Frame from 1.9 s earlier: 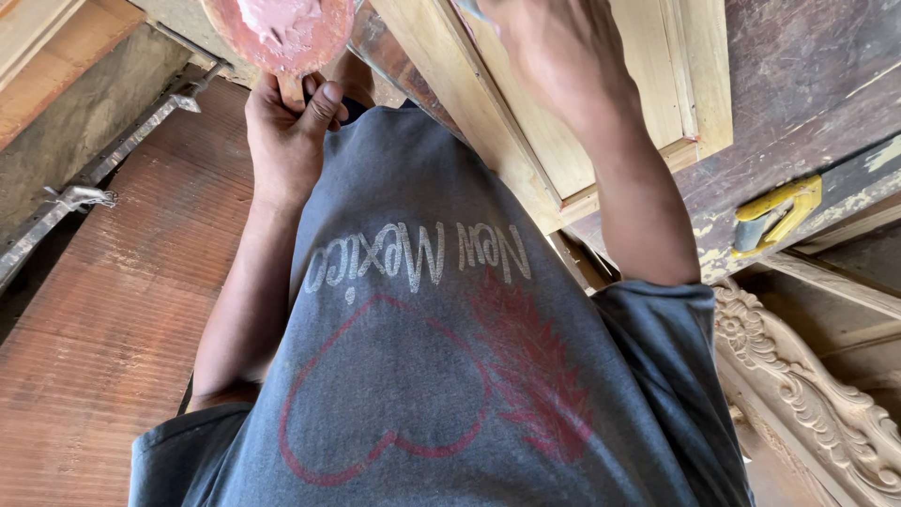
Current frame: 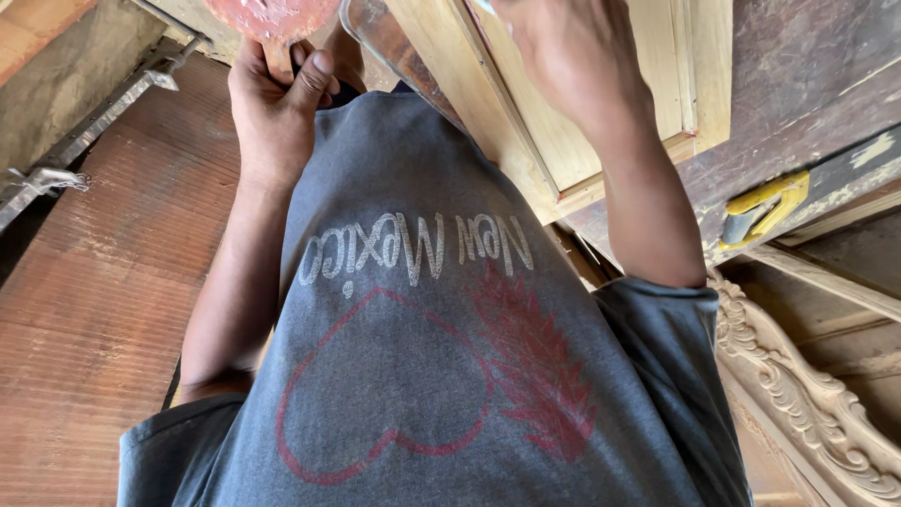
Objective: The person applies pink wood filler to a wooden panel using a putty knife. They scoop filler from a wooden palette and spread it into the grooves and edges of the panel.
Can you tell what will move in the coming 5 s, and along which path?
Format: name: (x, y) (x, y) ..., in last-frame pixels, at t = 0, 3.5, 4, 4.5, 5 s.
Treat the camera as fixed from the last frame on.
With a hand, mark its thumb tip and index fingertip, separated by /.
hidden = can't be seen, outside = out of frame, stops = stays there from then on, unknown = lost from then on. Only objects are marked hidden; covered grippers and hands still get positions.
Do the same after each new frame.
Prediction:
round wooden palette with pink filler: (270, 8) outside outside outside outside
pale wooden framed door panel: (577, 77) (577, 77) (549, 3) outside (593, 54)
left hand: (328, 55)/(307, 55) (302, 43)/(285, 42) (345, 13)/outside outside (394, 28)/(363, 38)

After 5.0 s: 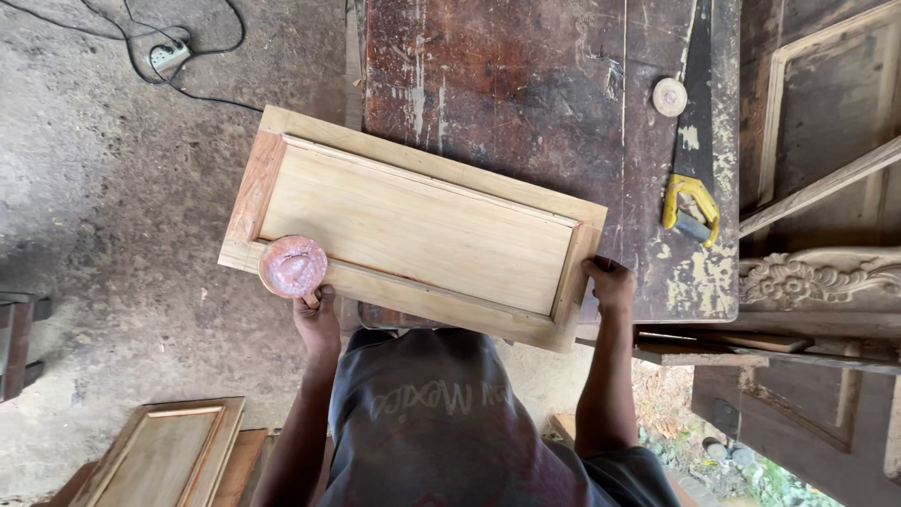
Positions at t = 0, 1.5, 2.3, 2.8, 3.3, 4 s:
round wooden palette with pink filler: (293, 266) (248, 193) (280, 247) (329, 201) (249, 159) (242, 156)
narrow metal putty knife: hidden (553, 321) (485, 201) (490, 198) (397, 203) (351, 204)
pale wooden framed door panel: (417, 228) (416, 213) (396, 194) (359, 187) stops
left hand: (331, 288)/(318, 301) (287, 224)/(272, 229) (322, 273)/(316, 268) (351, 234)/(346, 227) (280, 172)/(286, 175) (273, 164)/(283, 171)
right hand: (587, 264)/(590, 261) (542, 326)/(548, 322) (490, 220)/(490, 213) (494, 210)/(496, 208) (417, 216)/(411, 199) (375, 224)/(364, 213)

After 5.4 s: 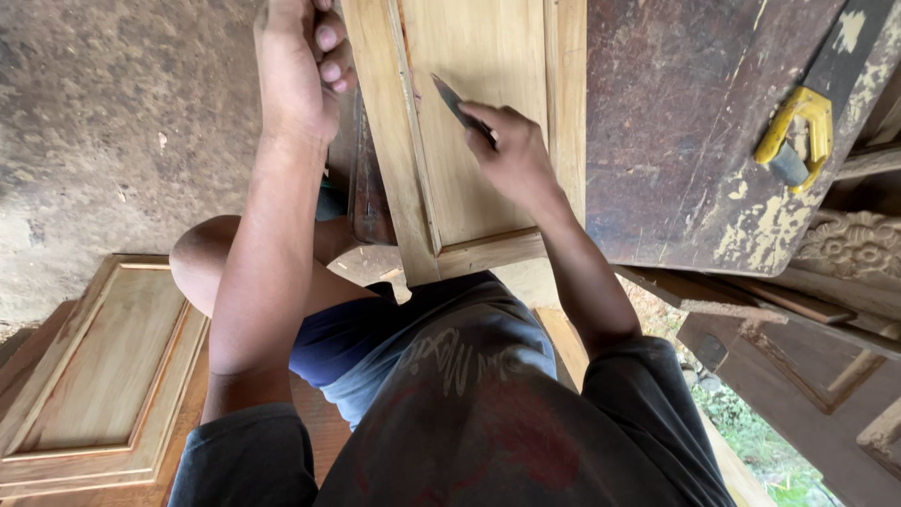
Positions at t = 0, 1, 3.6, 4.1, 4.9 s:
narrow metal putty knife: (456, 104) (435, 141) hidden (459, 139) (503, 156)
left hand: outside/(316, 13) (344, 18)/(345, 35) (339, 38)/(335, 59) unknown
right hand: (474, 131)/(465, 103) (459, 173)/(445, 155) unknown

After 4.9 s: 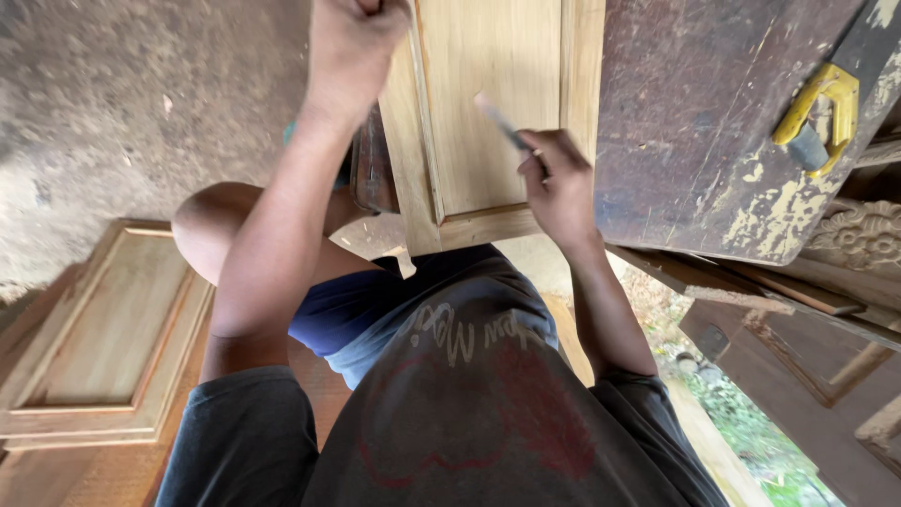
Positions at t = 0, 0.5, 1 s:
narrow metal putty knife: (507, 128) outside (497, 36)
left hand: (391, 11)/(381, 22) (423, 35)/(416, 26) (405, 22)/(401, 11)
right hand: (524, 149)/(517, 126) (532, 54)/(515, 10) (530, 80)/(521, 53)

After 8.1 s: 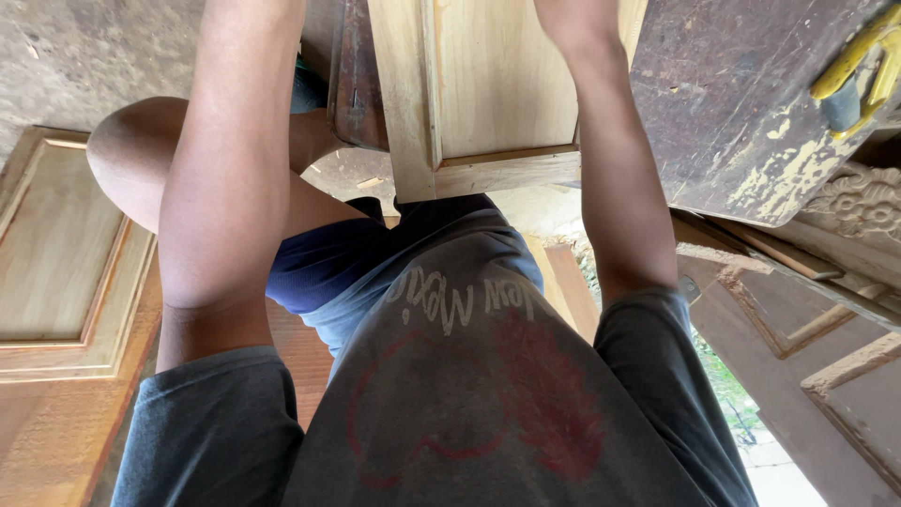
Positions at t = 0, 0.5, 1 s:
narrow metal putty knife: hidden (472, 114) (625, 66)
pale wooden framed door panel: (500, 70) (500, 70) (488, 15)

